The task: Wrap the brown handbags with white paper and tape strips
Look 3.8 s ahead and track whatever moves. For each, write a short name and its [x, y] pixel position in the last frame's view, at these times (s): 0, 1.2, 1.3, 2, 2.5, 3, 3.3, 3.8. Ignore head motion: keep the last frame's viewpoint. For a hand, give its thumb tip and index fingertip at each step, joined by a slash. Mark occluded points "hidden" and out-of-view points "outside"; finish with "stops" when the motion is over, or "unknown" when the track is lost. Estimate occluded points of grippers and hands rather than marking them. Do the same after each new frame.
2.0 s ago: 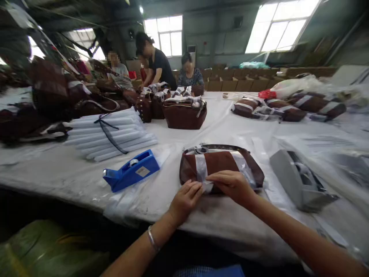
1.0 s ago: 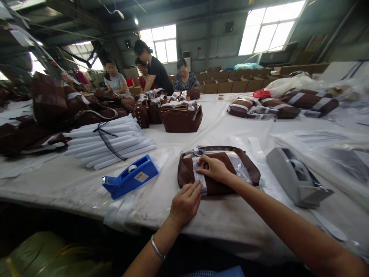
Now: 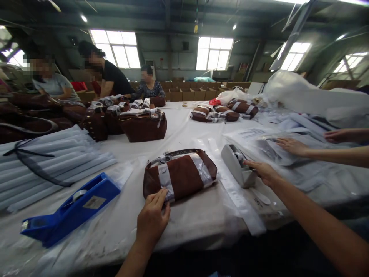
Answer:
brown leather handbag: [180, 175] [179, 177] [178, 176] [181, 177] [181, 176] [182, 173] [185, 175] [190, 172]
piece of clear tape: hidden [245, 194] [228, 194] [164, 183] [164, 181] hidden hidden hidden
left hand: [166, 202]/[169, 188] [166, 202]/[168, 188] [166, 202]/[168, 188] [166, 204]/[168, 188] [165, 205]/[168, 189] [169, 174]/[170, 163] [162, 174]/[154, 163] [146, 178]/[130, 168]
right hand: [243, 160]/[243, 163] [260, 196]/[247, 194] [239, 195]/[230, 195] [164, 180]/[166, 175] [156, 166]/[152, 153] [191, 160]/[190, 151] [199, 161]/[208, 151] [216, 163]/[213, 155]

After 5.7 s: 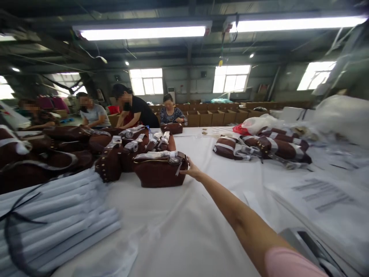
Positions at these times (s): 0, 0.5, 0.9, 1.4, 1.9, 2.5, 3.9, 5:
brown leather handbag: [161, 169] [174, 186] outside outside outside outside outside outside
right hand: [180, 172]/[186, 158] [198, 171]/[198, 171] outside outside outside outside outside outside

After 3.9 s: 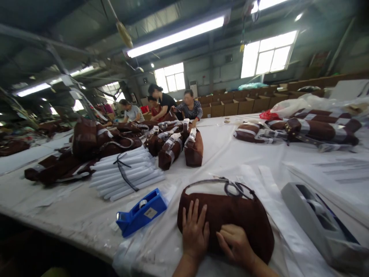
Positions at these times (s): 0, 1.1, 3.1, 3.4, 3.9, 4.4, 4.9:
brown leather handbag: [225, 222] [226, 214] [215, 213] [220, 221] [218, 220] [219, 220] [219, 214]
left hand: [206, 218]/[206, 202] [212, 207]/[214, 194] unknown
right hand: [220, 231]/[223, 243] [239, 217]/[241, 230] [206, 228]/[198, 211] [206, 244]/[197, 230] [218, 217]/[218, 194] [220, 249]/[209, 219] [224, 225]/[218, 219]

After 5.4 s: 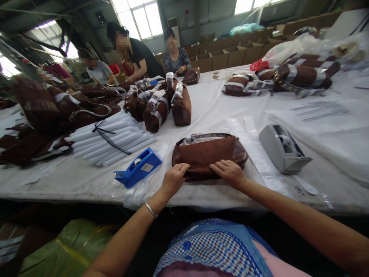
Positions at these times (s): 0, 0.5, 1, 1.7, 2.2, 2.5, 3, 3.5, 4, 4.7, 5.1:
brown leather handbag: [209, 158] [209, 158] [206, 156] [204, 154] [205, 151] stops
left hand: [186, 173]/[189, 167] [191, 172]/[194, 168] [193, 174]/[203, 168] [199, 174]/[201, 166] [198, 161]/[194, 149] [202, 159]/[196, 146] [203, 160]/[197, 147] [201, 161]/[192, 148] [195, 164]/[182, 152] [194, 163]/[183, 151] [201, 158]/[199, 146]
right hand: [216, 168]/[210, 166] [214, 168]/[212, 169] [227, 165]/[214, 162] [205, 164]/[198, 149] [204, 163]/[199, 147] [207, 161]/[201, 148] [215, 143]/[216, 125] [200, 150]/[195, 136] [188, 146]/[182, 134] [205, 153]/[204, 140] [210, 155]/[206, 147]

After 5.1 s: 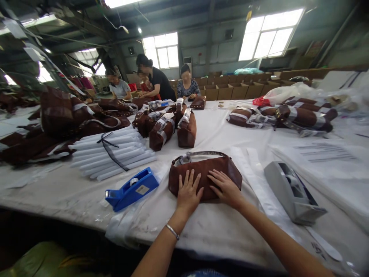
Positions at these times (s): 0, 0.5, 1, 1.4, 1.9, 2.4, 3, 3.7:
brown leather handbag: [205, 178] [204, 176] [208, 186] [208, 185] [199, 181] [206, 182] stops
white paper roll: hidden hidden hidden [121, 166] [133, 164] [218, 183] [214, 207] [221, 201]
left hand: [202, 187]/[201, 174] [201, 187]/[200, 173] [208, 211]/[207, 188] [201, 200]/[205, 187] [199, 200]/[204, 187] [198, 196]/[205, 187] [198, 200]/[206, 187] [193, 198]/[207, 189]
right hand: [212, 186]/[208, 176] [225, 188]/[220, 188] [217, 200]/[215, 202] [162, 165]/[160, 164] [159, 157]/[158, 156] [259, 183]/[252, 172] [246, 204]/[239, 202] [242, 203]/[236, 196]

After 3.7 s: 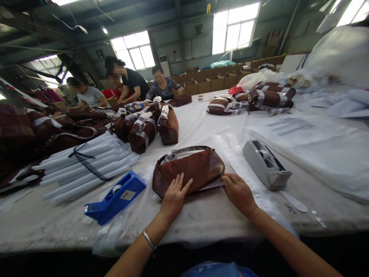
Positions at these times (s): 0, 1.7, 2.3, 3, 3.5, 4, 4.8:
brown leather handbag: [189, 172] [189, 173] [179, 166] [178, 166] [180, 166] [189, 173] [189, 173]
white paper roll: [202, 187] [203, 189] [193, 170] [193, 169] [197, 171] [210, 184] [176, 192]
translucent white paper strip: hidden hidden [239, 172] [225, 184] [217, 194] [214, 200] [196, 148]
left hand: [180, 192]/[191, 180] [200, 199]/[197, 180] [176, 181]/[180, 167] [176, 179]/[179, 165] [177, 181]/[184, 167] [194, 186]/[202, 178] [201, 182]/[203, 180]
right hand: [224, 184]/[219, 179] [209, 183]/[206, 179] [248, 186]/[242, 177] [227, 190]/[223, 186] [198, 186]/[196, 175] [221, 152]/[219, 148] [196, 152]/[194, 153]

